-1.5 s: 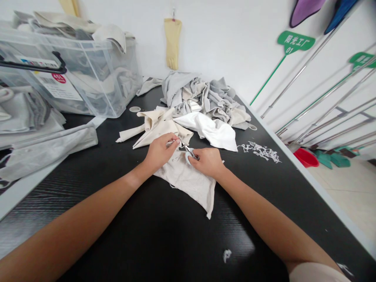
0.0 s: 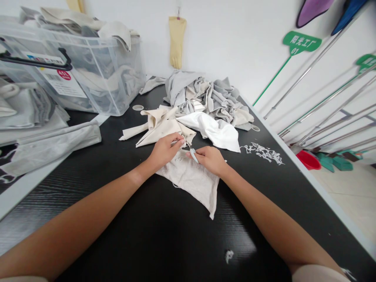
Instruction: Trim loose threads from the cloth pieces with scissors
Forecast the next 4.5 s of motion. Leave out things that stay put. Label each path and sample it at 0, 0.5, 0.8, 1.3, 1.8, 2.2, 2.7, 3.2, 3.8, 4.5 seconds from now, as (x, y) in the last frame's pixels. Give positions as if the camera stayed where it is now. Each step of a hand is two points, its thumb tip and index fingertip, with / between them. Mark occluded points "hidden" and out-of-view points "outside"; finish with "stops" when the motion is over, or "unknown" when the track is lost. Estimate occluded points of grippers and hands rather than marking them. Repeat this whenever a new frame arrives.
right hand: (190, 152)/(202, 163) (190, 153)/(203, 163) (191, 155)/(204, 163) (193, 155)/(206, 161) stops

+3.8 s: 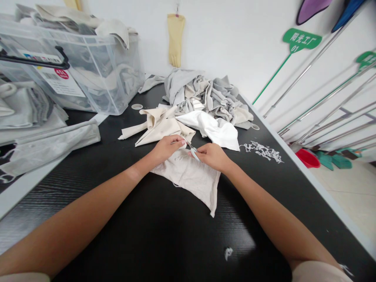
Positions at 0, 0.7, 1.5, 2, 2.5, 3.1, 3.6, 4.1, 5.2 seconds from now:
scissors with pale blue handles: (193, 150) (194, 152) (195, 149) (199, 145) (199, 145) (218, 157) (223, 186) (213, 192) (221, 187)
small off-white cloth piece: (192, 174) (192, 174) (192, 173) (192, 172) (189, 172) (193, 180) (190, 206) (184, 209) (178, 206)
left hand: (186, 142)/(185, 147) (185, 141)/(183, 146) (186, 142)/(184, 147) (184, 140)/(184, 141) (161, 162)/(161, 159) (152, 167)/(153, 168) (158, 165)/(157, 156) (162, 159)/(163, 157) (159, 161)/(159, 163)
right hand: (191, 151)/(205, 160) (191, 154)/(207, 160) (191, 149)/(204, 160) (195, 145)/(205, 157) (192, 148)/(193, 155) (210, 159)/(209, 165) (215, 184)/(207, 197) (206, 192)/(201, 211) (214, 185)/(208, 203)

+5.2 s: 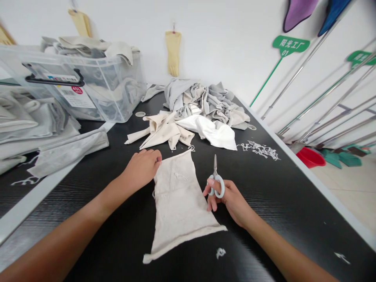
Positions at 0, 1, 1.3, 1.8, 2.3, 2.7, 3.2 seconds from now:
scissors with pale blue handles: (216, 180) (219, 173) (223, 170) (238, 165) (228, 167) (233, 167) (242, 164)
small off-white cloth piece: (179, 201) (174, 137) (206, 143) (215, 154) (202, 178) (202, 177) (204, 176)
left hand: (161, 160)/(161, 163) (169, 92)/(168, 79) (210, 107)/(204, 92) (206, 133)/(206, 125) (180, 175)/(185, 172) (176, 178)/(177, 169) (174, 177)/(174, 168)
right hand: (210, 178)/(205, 195) (209, 175)/(207, 181) (215, 171)/(208, 173) (226, 169)/(227, 167) (229, 176)/(225, 169) (236, 174)/(235, 169) (243, 170)/(244, 170)

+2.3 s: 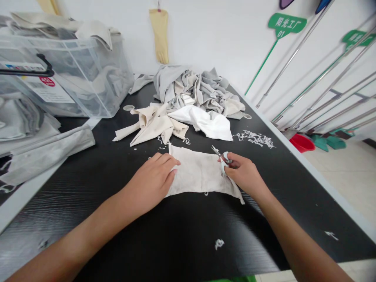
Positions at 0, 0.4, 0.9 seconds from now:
scissors with pale blue handles: (224, 158) (229, 158) (238, 154)
left hand: (174, 171)/(179, 167) (171, 173)/(172, 164) (169, 173)/(169, 163)
right hand: (225, 168)/(221, 161) (232, 165)/(232, 160) (240, 161)/(241, 160)

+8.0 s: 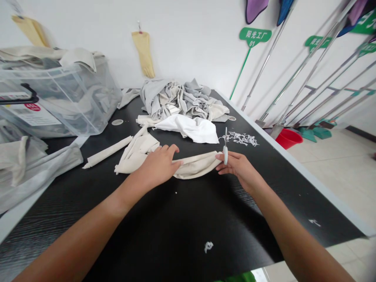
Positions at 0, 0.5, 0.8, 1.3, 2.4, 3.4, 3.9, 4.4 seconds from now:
scissors with pale blue handles: (226, 150) (227, 149) (231, 147) (226, 152) (234, 156) (235, 154) (241, 160) (240, 163)
cream cloth piece with rolled edges: (196, 165) (186, 165) (177, 170) (177, 175) (182, 178) (175, 179) stops
left hand: (178, 160)/(177, 153) (144, 166)/(149, 164) (138, 157)/(141, 160) (126, 172)/(126, 175) (127, 166)/(128, 172) (188, 196)/(193, 196) (217, 205)/(218, 190) (216, 204)/(217, 192)
right hand: (215, 156)/(215, 158) (218, 156)/(217, 156) (222, 155)/(222, 155) (219, 159)/(220, 159) (228, 161)/(227, 160) (233, 159)/(238, 163) (245, 169)/(248, 173) (246, 168)/(255, 173)

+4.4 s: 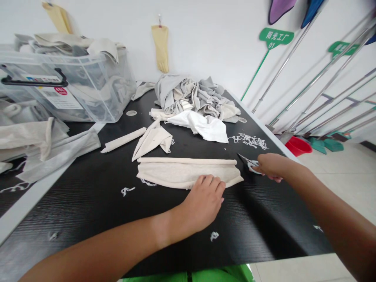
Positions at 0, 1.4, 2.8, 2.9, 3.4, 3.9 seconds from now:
scissors with pale blue handles: (250, 164) (252, 170) stops
left hand: (225, 198)/(226, 188) (226, 199)/(225, 190) (232, 210)/(231, 189) (232, 210)/(232, 189) (230, 210)/(231, 189) (209, 207)/(209, 200)
right hand: (254, 169)/(264, 175) (253, 168)/(260, 169) (213, 157)/(209, 159) (210, 158)/(206, 160) (197, 155)/(191, 154) (198, 155)/(192, 152)

